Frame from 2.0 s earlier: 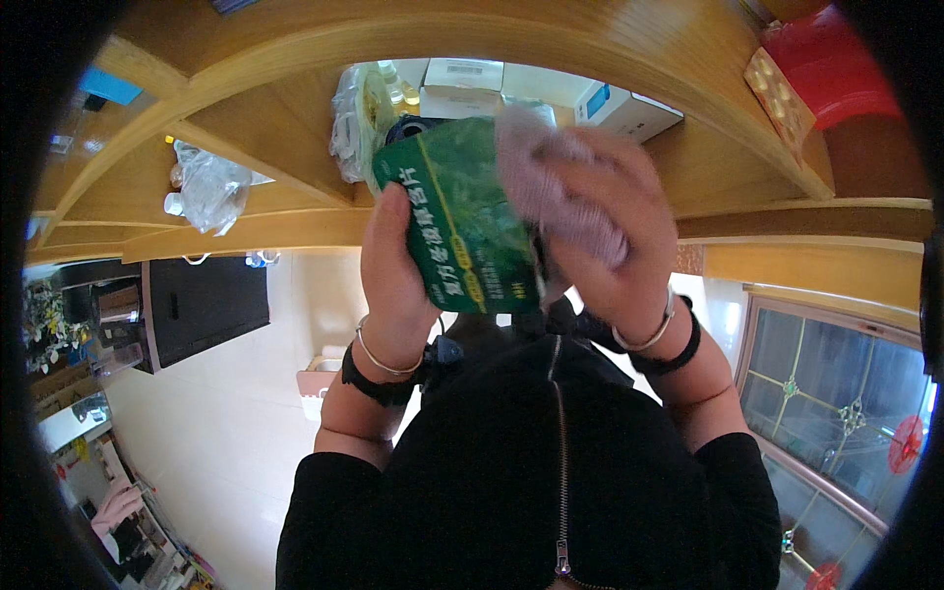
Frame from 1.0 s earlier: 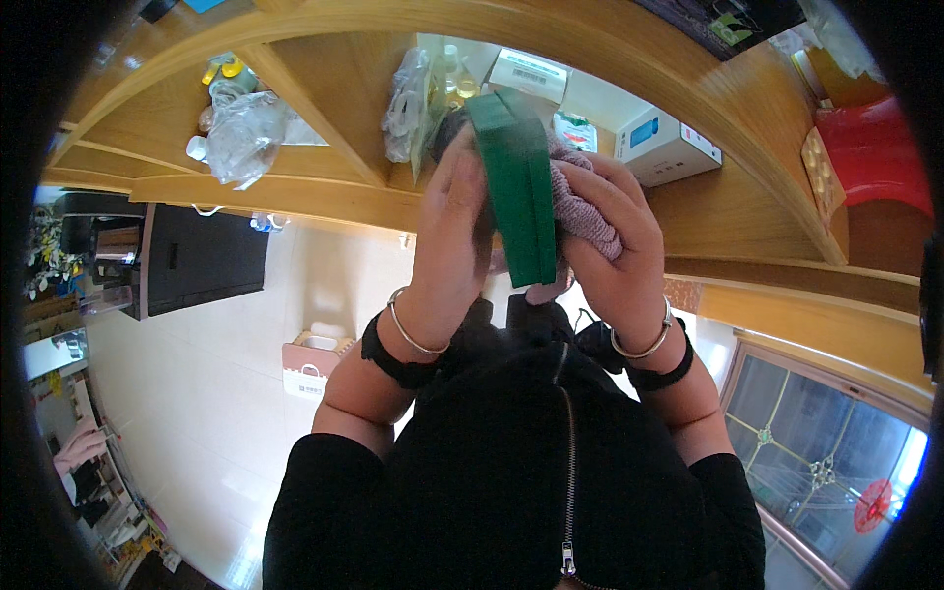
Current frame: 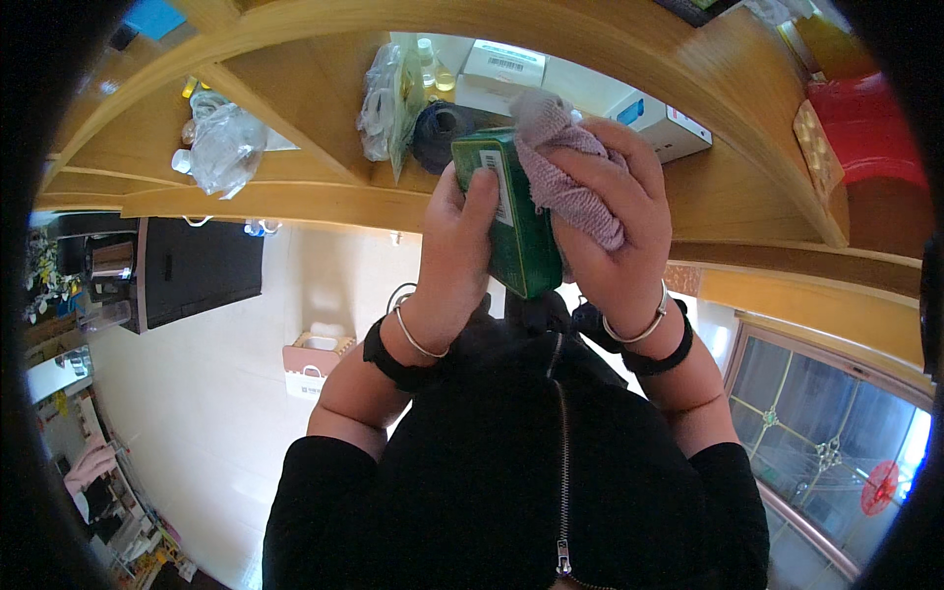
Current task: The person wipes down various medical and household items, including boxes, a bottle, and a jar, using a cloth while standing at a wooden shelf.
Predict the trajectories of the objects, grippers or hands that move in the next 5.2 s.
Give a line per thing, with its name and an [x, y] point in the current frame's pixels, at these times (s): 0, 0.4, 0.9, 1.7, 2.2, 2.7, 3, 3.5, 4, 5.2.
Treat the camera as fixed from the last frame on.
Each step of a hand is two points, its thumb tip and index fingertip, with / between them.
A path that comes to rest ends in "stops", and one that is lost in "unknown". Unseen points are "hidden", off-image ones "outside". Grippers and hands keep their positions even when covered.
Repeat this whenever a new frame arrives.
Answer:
green medicine tin: [509, 211] [411, 176] [442, 204] [531, 199] [498, 263] [440, 214] [427, 207] [406, 220] [387, 236] [401, 292]
purple cloth: [565, 170] [506, 209] [528, 226] [581, 283] [573, 212] [535, 200] [524, 209] [515, 218] [515, 230] [354, 210]
left hand: [468, 160]/[492, 146] [351, 166]/[441, 125] [418, 197]/[473, 157] [534, 238]/[548, 232] [496, 294]/[505, 290] [441, 246]/[451, 233] [424, 234]/[420, 219] [407, 245]/[390, 231] [389, 261]/[370, 250] [418, 339]/[399, 341]
right hand: [549, 230]/[536, 177] [502, 310]/[488, 299] [510, 306]/[509, 295] [584, 307]/[585, 276] [576, 221]/[571, 196] [520, 228]/[509, 216] [527, 209]/[519, 197] [497, 273]/[485, 251] [512, 250]/[508, 228] [364, 230]/[357, 211]

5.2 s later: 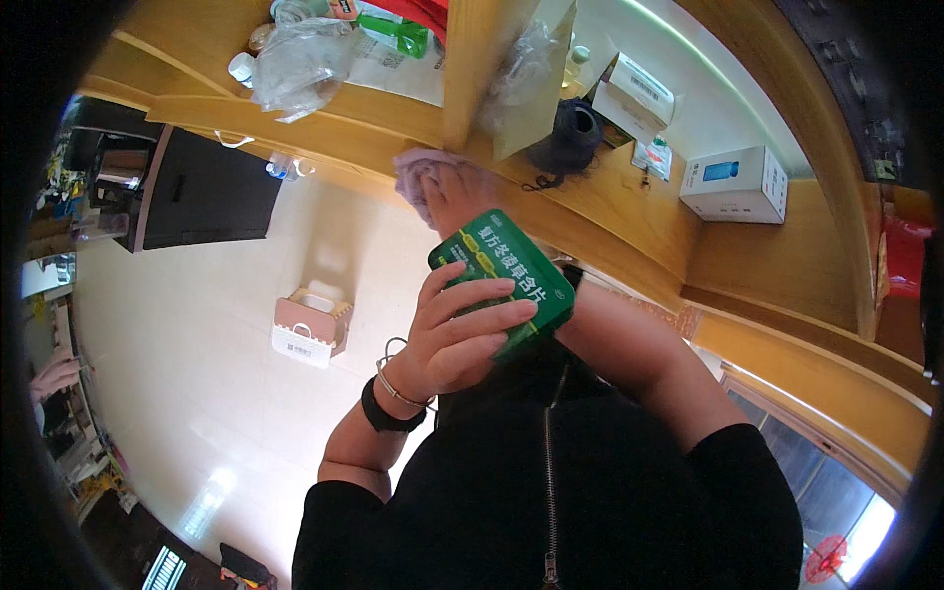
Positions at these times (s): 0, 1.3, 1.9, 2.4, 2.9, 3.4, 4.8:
green medicine tin: [501, 283] [488, 279] [595, 345] [594, 347] [316, 268] [183, 237] [638, 239]
purple cloth: [423, 176] [474, 185] [635, 288] [608, 261] [341, 151] [207, 161] [616, 312]
left hand: [502, 337]/[496, 338] [490, 318]/[475, 323] [576, 369]/[596, 373] [575, 378]/[598, 370] [321, 306]/[297, 295] [190, 270]/[160, 263] [600, 260]/[634, 257]
right hand: [427, 201]/[427, 179] [468, 229]/[458, 202] [633, 317]/[649, 283] [609, 284]/[610, 256] [351, 169]/[341, 140] [217, 171]/[205, 156] [627, 313]/[651, 257]

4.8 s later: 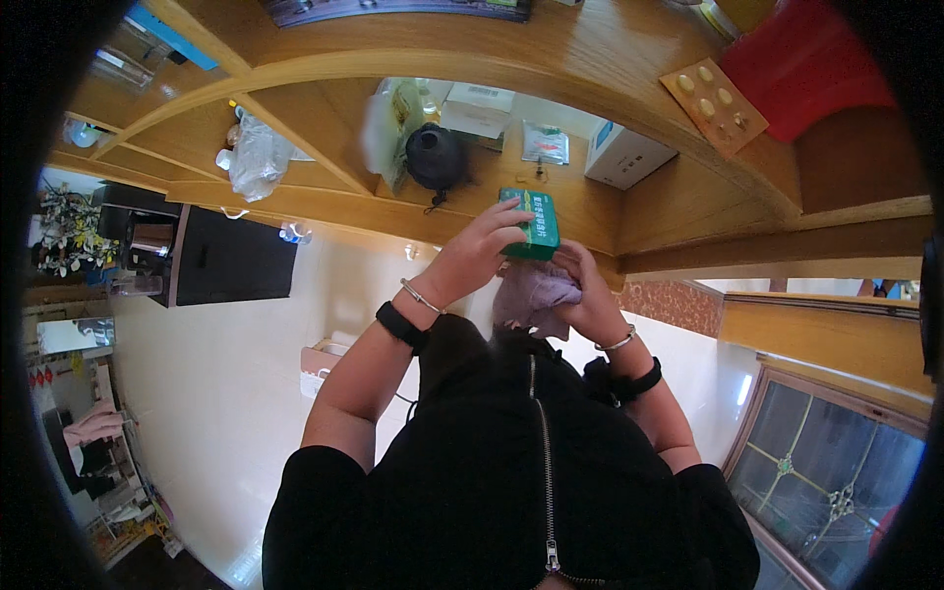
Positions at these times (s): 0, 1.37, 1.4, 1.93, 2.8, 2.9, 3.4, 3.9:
green medicine tin: [529, 223] [502, 192] [499, 192] [460, 114] [472, 131] [444, 172] [280, 190] [311, 156]
purple cloth: [533, 296] [500, 287] [498, 287] [458, 184] [486, 238] [488, 260] [408, 285] [359, 242]
left hand: [505, 252]/[520, 238] [468, 236]/[493, 202] [466, 233]/[491, 200] [440, 127]/[459, 95] [424, 171]/[443, 126] [409, 217]/[426, 170] [294, 226]/[288, 194] [319, 194]/[320, 157]
right hand: [546, 296]/[557, 237] [516, 301]/[509, 228] [513, 299]/[506, 226] [474, 179]/[476, 105] [501, 245]/[496, 172] [504, 263]/[485, 211] [431, 290]/[407, 251] [372, 244]/[367, 206]

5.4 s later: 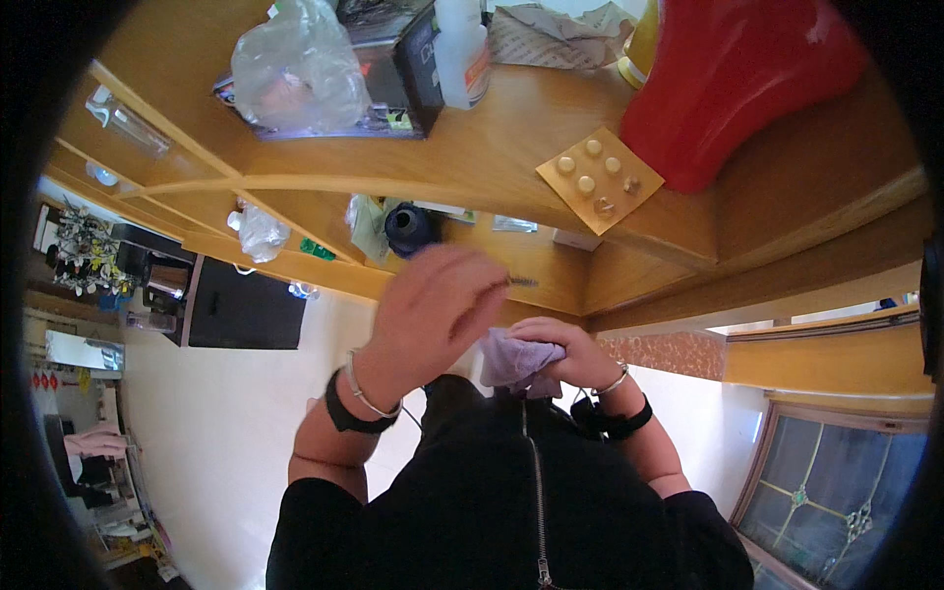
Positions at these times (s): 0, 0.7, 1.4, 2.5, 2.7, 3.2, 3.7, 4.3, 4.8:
purple cloth: [518, 361] [517, 355] [530, 353] [509, 341] [508, 338] [521, 349] [527, 356] [514, 375] [381, 356]
small metal key with ring: [519, 280] [523, 105] [523, 105] hidden hidden hidden hidden hidden hidden
white medicine sachet: [515, 224] [515, 224] [515, 210] [560, 147] [581, 124] [569, 130] stops
white box with blue picture and colored dots: [575, 239] [575, 239] [575, 239] [575, 239] [575, 239] [575, 239] [595, 212] [481, 316] [293, 291]
left hand: [496, 281]/[498, 262] [514, 202]/[510, 182] [528, 230]/[524, 207] [528, 208]/[530, 123] [539, 149]/[538, 78] [562, 278]/[557, 240] [598, 228]/[607, 180] [478, 351]/[475, 288] [292, 323]/[252, 275]
right hand: [530, 365]/[510, 338] [531, 364]/[513, 332] [546, 356]/[534, 325] [527, 342]/[514, 312] [523, 340]/[512, 309] [532, 349]/[523, 319] [542, 361]/[534, 328] [524, 368]/[513, 343] [395, 355]/[375, 292]

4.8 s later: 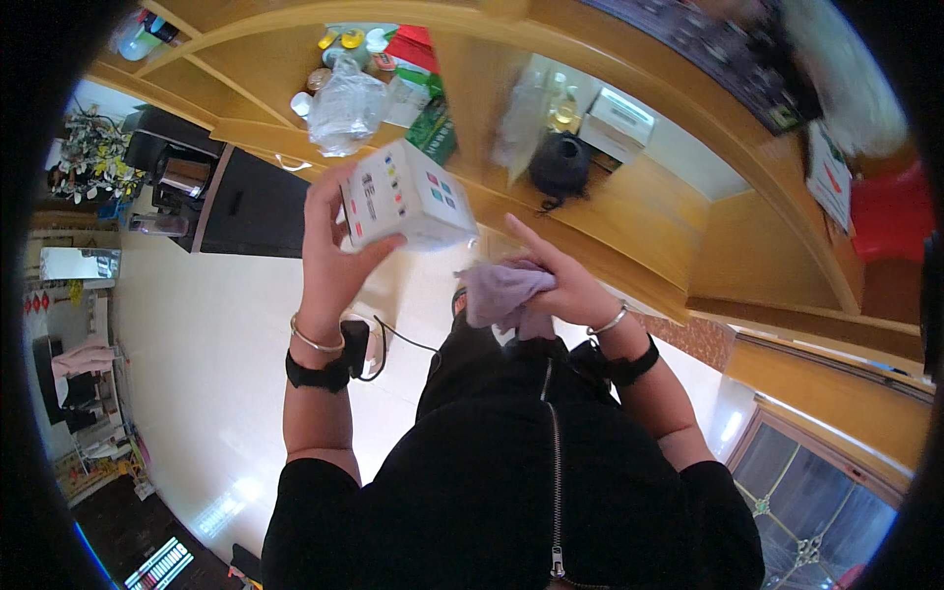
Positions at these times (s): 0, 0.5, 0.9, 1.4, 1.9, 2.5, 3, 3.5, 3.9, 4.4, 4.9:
purple cloth: [504, 295] [359, 205] [375, 203] [498, 253] [645, 183] [626, 192] [624, 194] [622, 196] [643, 217] [664, 240] [642, 189]
white box with blue picture and colored dots: [409, 198] [362, 86] [376, 79] [381, 94] stops
left hand: [400, 239]/[356, 167] [367, 100]/[337, 46] [370, 92]/[367, 34] [368, 126]/[361, 85] [616, 165]/[633, 146] [619, 156]/[630, 145] [625, 183]/[657, 171] [605, 246]/[630, 205] [628, 229]/[646, 186] [628, 263]/[650, 226] [633, 215]/[648, 182]
right hand: [522, 296]/[509, 219] [368, 202]/[380, 123] [382, 200]/[395, 132] [520, 249]/[514, 222] [650, 165]/[658, 148] [626, 192]/[620, 181] [621, 183]/[624, 172] [612, 214]/[614, 195] [641, 187]/[643, 179] [662, 239]/[666, 224] [645, 186]/[648, 183]

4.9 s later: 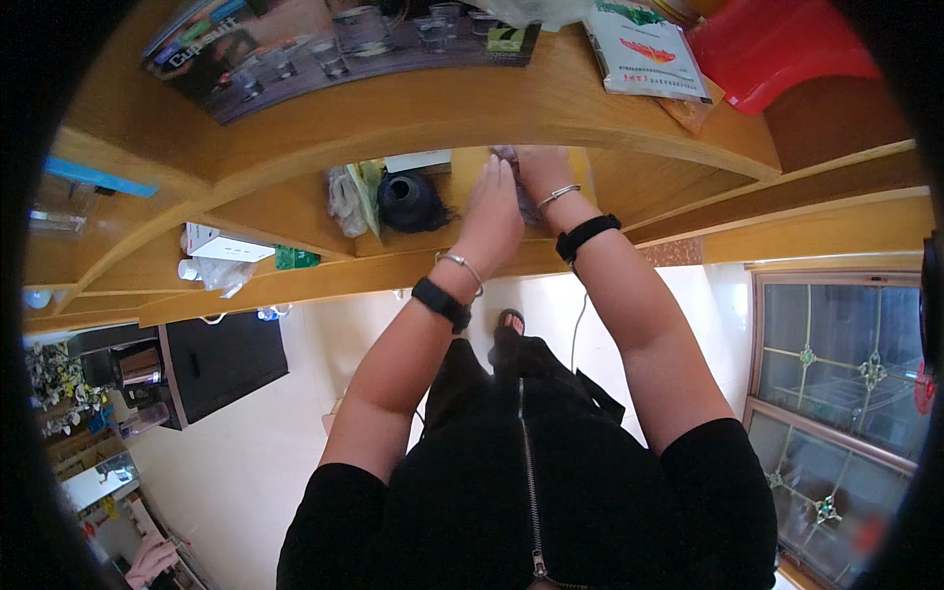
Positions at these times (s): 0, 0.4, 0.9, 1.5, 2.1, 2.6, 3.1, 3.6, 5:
purple cloth: [509, 162] [516, 170] [526, 180] [548, 196] [539, 202] [553, 208] [562, 201] [528, 188] [622, 177]
left hand: [507, 197]/[504, 158] [544, 205]/[545, 169] [529, 227]/[533, 191] [539, 199]/[547, 167] [518, 222]/[527, 179] [518, 238]/[528, 199] [536, 242]/[550, 201] [509, 238]/[519, 190] [533, 292]/[552, 262]
right hand: [510, 158]/[512, 153] [542, 148]/[548, 141] [526, 195]/[531, 182] [548, 166]/[552, 163] [543, 144]/[545, 137] [552, 202]/[568, 185] [559, 219]/[567, 208] [529, 191]/[531, 183] [602, 209]/[605, 204]

